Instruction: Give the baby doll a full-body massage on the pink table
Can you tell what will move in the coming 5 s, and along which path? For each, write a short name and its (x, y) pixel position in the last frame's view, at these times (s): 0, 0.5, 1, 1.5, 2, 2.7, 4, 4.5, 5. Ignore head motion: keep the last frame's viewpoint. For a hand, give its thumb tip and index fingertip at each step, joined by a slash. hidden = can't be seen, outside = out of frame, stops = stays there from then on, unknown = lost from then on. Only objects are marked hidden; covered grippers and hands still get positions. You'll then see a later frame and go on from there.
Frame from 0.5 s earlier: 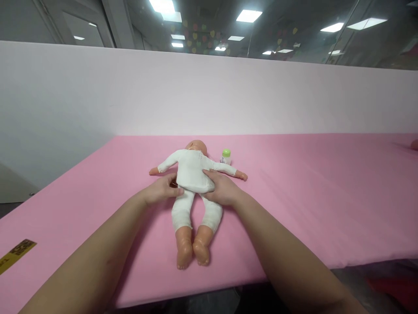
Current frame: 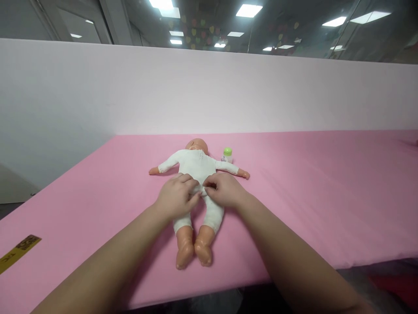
baby doll with white cloth body: (197, 181) (197, 184) (197, 184) (197, 190) (198, 191) (199, 194) (199, 201) stops
left hand: (200, 193)/(199, 189) (196, 188)/(193, 191) (195, 184)/(195, 191) (196, 187)/(192, 192) (196, 191)/(194, 193) (196, 189)/(198, 179) (195, 188)/(195, 167) (194, 193)/(198, 169) (194, 193)/(200, 171)
right hand: (209, 188)/(204, 189) (209, 188)/(202, 190) (210, 186)/(200, 185) (207, 191)/(201, 190) (206, 192)/(201, 190) (203, 189)/(201, 179) (202, 187)/(203, 169) (201, 191)/(203, 169) (200, 191)/(203, 171)

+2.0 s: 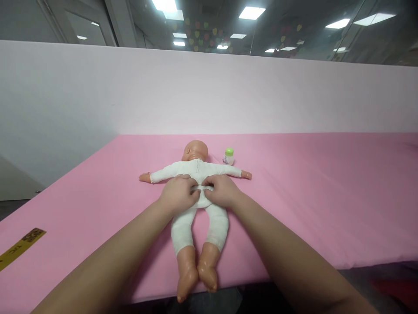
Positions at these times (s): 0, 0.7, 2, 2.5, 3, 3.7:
baby doll with white cloth body: (200, 190) (201, 192) (201, 200) stops
left hand: (198, 190)/(196, 191) (198, 188)/(200, 178) (197, 187)/(197, 166) (196, 191)/(200, 168) stops
right hand: (208, 191)/(203, 189) (205, 188)/(203, 178) (204, 186)/(205, 169) (203, 190)/(205, 169) (202, 190)/(205, 170) (201, 187)/(201, 168)

